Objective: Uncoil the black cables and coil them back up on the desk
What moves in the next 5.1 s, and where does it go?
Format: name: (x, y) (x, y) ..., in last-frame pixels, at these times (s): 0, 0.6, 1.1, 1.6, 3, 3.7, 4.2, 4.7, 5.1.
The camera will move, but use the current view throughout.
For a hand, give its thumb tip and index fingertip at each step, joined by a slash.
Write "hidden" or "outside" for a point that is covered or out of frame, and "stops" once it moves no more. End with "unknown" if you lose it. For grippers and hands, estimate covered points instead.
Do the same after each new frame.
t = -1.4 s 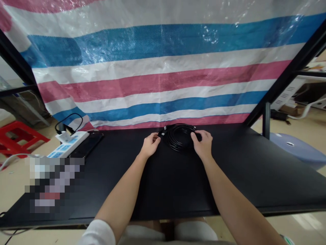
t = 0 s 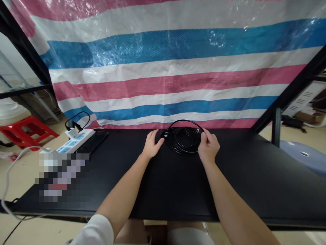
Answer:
black cable: (184, 133) (178, 134) (155, 145) (156, 150) (163, 128) (170, 122) (168, 126) (172, 124) (170, 132)
left hand: (163, 138)/(159, 130) (151, 128)/(152, 132) (130, 128)/(131, 136) (134, 127)/(135, 134) (101, 130)/(104, 136) (120, 123)/(122, 131) (133, 121)/(137, 130) (153, 128)/(151, 136) (161, 129)/(158, 133)
right hand: (204, 131)/(200, 129) (211, 133)/(204, 131) (203, 136)/(201, 131) (174, 138)/(169, 137) (251, 128)/(230, 137) (212, 123)/(216, 133) (185, 130)/(196, 139) (172, 136)/(183, 141) (174, 133)/(179, 141)

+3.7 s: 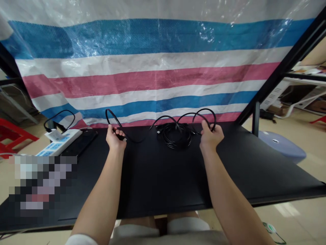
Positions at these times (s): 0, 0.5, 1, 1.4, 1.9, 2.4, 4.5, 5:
black cable: (162, 118) (162, 123) (164, 121) (162, 129) (138, 140) (133, 136) stops
left hand: (109, 121)/(113, 130) (124, 119)/(129, 128) (146, 126)/(144, 133) (155, 126)/(151, 130) (127, 130)/(128, 135) (148, 140)/(147, 135) unknown
right hand: (203, 118)/(207, 127) (178, 126)/(188, 134) (166, 132)/(176, 137) (168, 129)/(172, 137) (155, 147)/(156, 140) (166, 144)/(163, 143) unknown

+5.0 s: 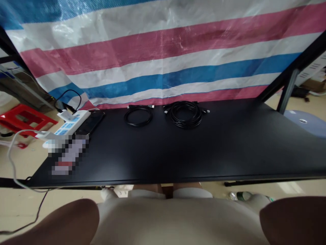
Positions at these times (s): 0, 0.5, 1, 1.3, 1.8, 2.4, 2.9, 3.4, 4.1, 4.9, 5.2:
black cable: (185, 114) (185, 114) (183, 109) stops

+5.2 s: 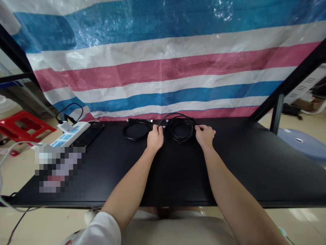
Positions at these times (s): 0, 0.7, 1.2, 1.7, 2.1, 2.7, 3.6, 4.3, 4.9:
black cable: (179, 126) (179, 126) (163, 122) (156, 116) (157, 119) (159, 117) (151, 122) (154, 122) (157, 127)
left hand: (159, 127)/(160, 129) (157, 126)/(159, 129) (130, 118)/(134, 121) (113, 124)/(111, 126) (114, 125)/(112, 125) (114, 126)/(110, 128) (99, 126)/(97, 132) (112, 127)/(108, 128) (110, 122)/(115, 123)
right hand: (195, 125)/(194, 126) (194, 126)/(193, 127) (196, 127)/(193, 123) (194, 128)/(193, 127) (199, 122)/(200, 124) (206, 120)/(203, 127) (191, 128)/(189, 126) (192, 131)/(188, 128) unknown

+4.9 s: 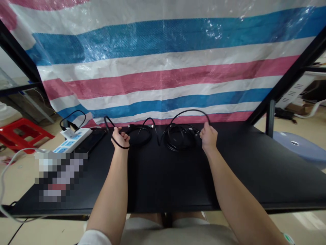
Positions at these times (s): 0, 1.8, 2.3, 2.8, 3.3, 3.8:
black cable: (159, 133) (161, 125) (166, 122) (166, 124) (166, 125) (162, 127)
left hand: (114, 128)/(118, 129) (136, 128)/(137, 133) (134, 127)/(135, 134) (135, 129)/(136, 128) (138, 128)/(139, 129) (139, 128)/(139, 131)

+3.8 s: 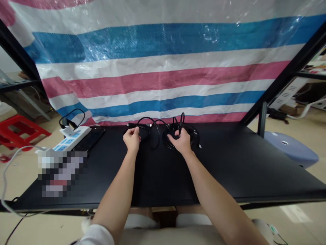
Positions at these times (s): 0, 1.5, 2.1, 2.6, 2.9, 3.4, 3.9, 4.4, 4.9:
black cable: (160, 126) (159, 127) (138, 126) (134, 136) (136, 141) (142, 136) stops
black cable: (183, 137) (183, 137) (183, 137) (183, 137) (183, 137) (179, 136) (177, 134) (179, 136) (178, 128)
left hand: (138, 126)/(138, 130) (146, 120)/(149, 134) (130, 125)/(127, 126) (145, 134)/(147, 133) (147, 141)/(150, 138) (147, 135)/(146, 132) (147, 135)/(146, 134) (147, 138)/(148, 137) (154, 132)/(148, 124)
right hand: (167, 133)/(177, 135) (168, 129)/(172, 136) (147, 127)/(148, 131) (147, 129)/(145, 129) (172, 125)/(169, 126) (187, 133)/(190, 130) (188, 128)/(187, 125) (193, 134)/(194, 133) (192, 124)/(189, 120)

